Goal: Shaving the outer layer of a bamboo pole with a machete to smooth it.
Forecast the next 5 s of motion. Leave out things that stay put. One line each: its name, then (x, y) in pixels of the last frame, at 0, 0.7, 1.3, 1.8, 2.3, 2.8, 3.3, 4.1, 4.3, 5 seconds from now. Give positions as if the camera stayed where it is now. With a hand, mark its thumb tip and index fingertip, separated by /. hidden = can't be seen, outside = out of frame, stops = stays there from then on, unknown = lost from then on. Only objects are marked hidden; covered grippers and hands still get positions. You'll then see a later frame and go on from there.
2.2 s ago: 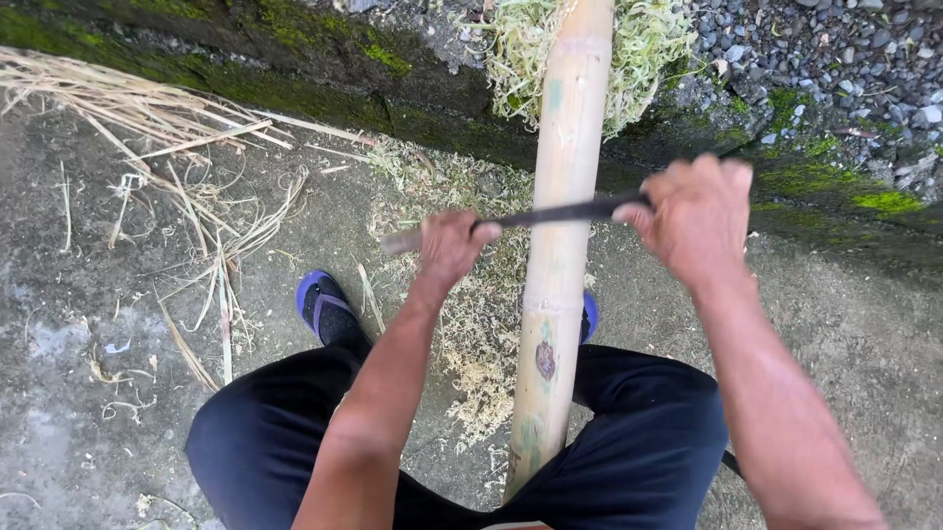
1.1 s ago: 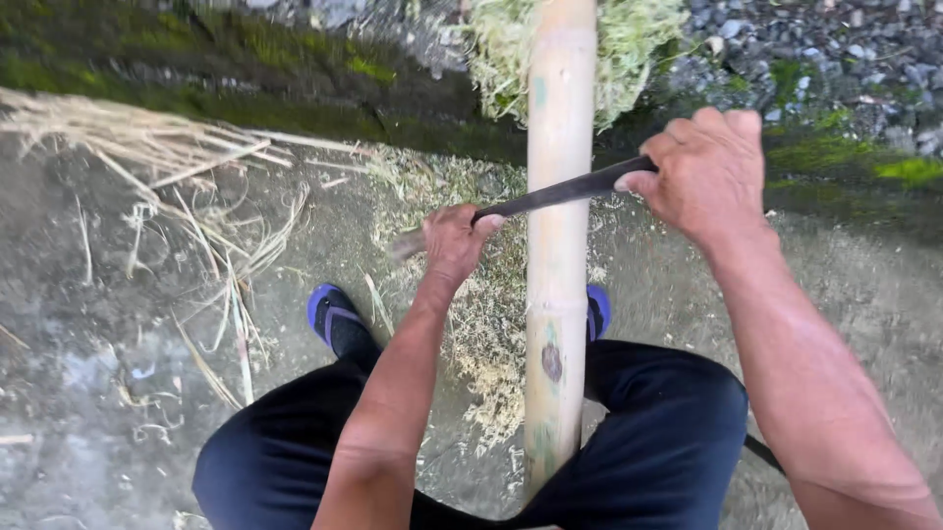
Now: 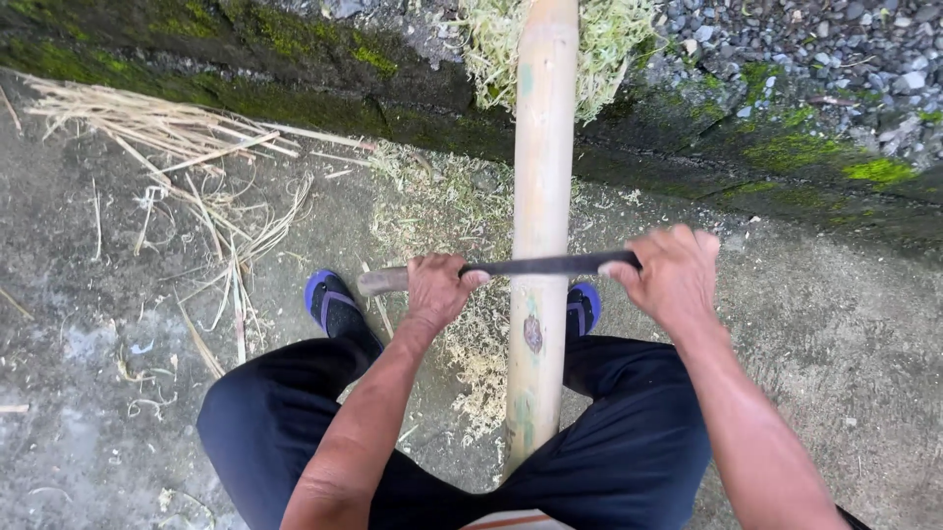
machete with wooden handle: (523, 266) (498, 271) (501, 265) (499, 238) (505, 266) (502, 242) (502, 273) (510, 224) (509, 186) (509, 342)
left hand: (485, 276)/(463, 285) (464, 279)/(437, 287) (473, 272)/(448, 276) (481, 242)/(448, 253) (474, 275)/(448, 286) (476, 255)/(454, 261) (470, 283)/(457, 296) (477, 233)/(456, 251) (481, 197)/(454, 203) (445, 359)/(433, 332)
right hand: (601, 268)/(630, 247) (570, 276)/(597, 257) (581, 266)/(609, 251) (579, 229)/(606, 224) (573, 267)/(601, 251) (572, 242)/(594, 222) (557, 260)/(588, 249) (573, 223)/(604, 220) (583, 183)/(610, 172) (618, 342)/(624, 326)

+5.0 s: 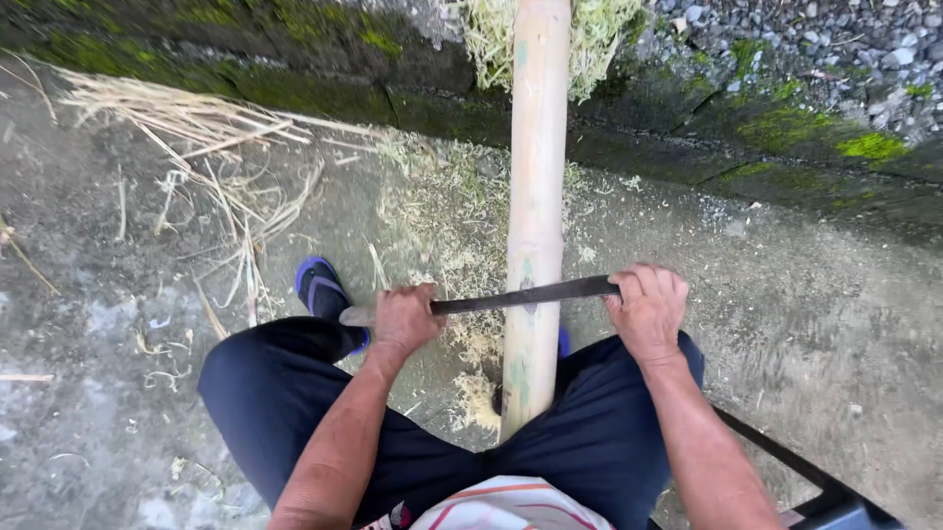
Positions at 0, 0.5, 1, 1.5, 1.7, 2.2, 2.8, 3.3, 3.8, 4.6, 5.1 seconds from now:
machete with wooden handle: (504, 300) (499, 293) (502, 268) (505, 267) (505, 271) (509, 255) (516, 260) (518, 260) (513, 218) (509, 203) (515, 168)
left hand: (444, 320)/(433, 296) (431, 294)/(429, 287) (436, 268)/(431, 274) (443, 266)/(435, 272) (445, 266)/(437, 268) (451, 255)/(438, 253) (452, 262)/(447, 270) (454, 277)/(454, 276) (460, 253)/(454, 252) (475, 219)/(467, 247) (483, 192)/(469, 218)
right hand: (607, 297)/(612, 279) (616, 288)/(616, 276) (619, 254)/(624, 256) (623, 260)/(629, 257) (634, 263)/(625, 244) (636, 251)/(631, 243) (621, 237)/(639, 245) (619, 231)/(620, 228) (600, 192)/(601, 188) (570, 187)/(585, 173) (571, 163)/(591, 156)

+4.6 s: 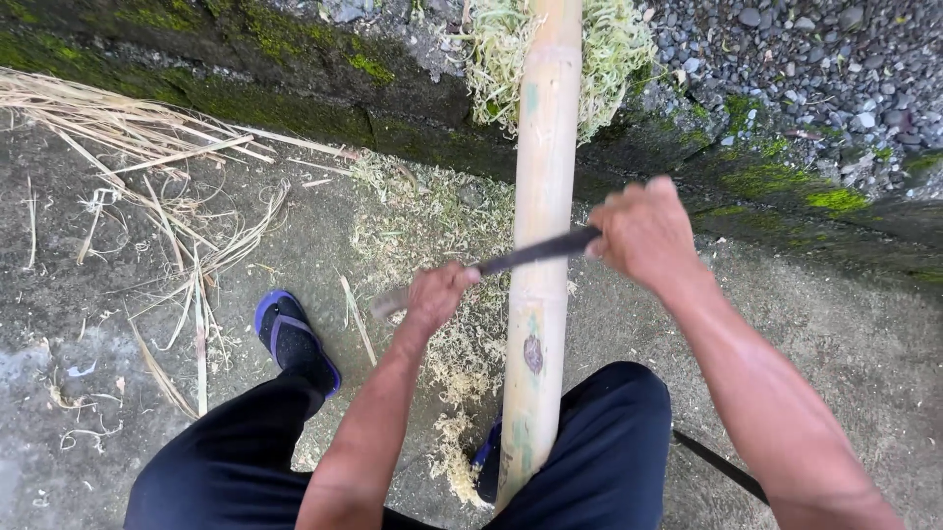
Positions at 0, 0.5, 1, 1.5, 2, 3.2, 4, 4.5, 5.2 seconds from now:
machete with wooden handle: (516, 258) (522, 220) (516, 258) (513, 270) (513, 282) (519, 268) (531, 302) (501, 291) (317, 216)
left hand: (477, 271)/(462, 295) (483, 240)/(464, 264) (482, 261)/(453, 280) (482, 274)/(452, 286) (490, 274)/(456, 285) (494, 269)/(468, 281) (489, 293)/(463, 311) (456, 321)/(449, 349) (333, 261)/(342, 275)
right hand: (589, 250)/(604, 234) (590, 225)/(610, 218) (598, 262)/(614, 254) (598, 277)/(613, 272) (603, 292)/(616, 290) (606, 278)/(624, 255) (605, 302)/(627, 290) (588, 309)/(615, 268) (523, 102)/(563, 55)

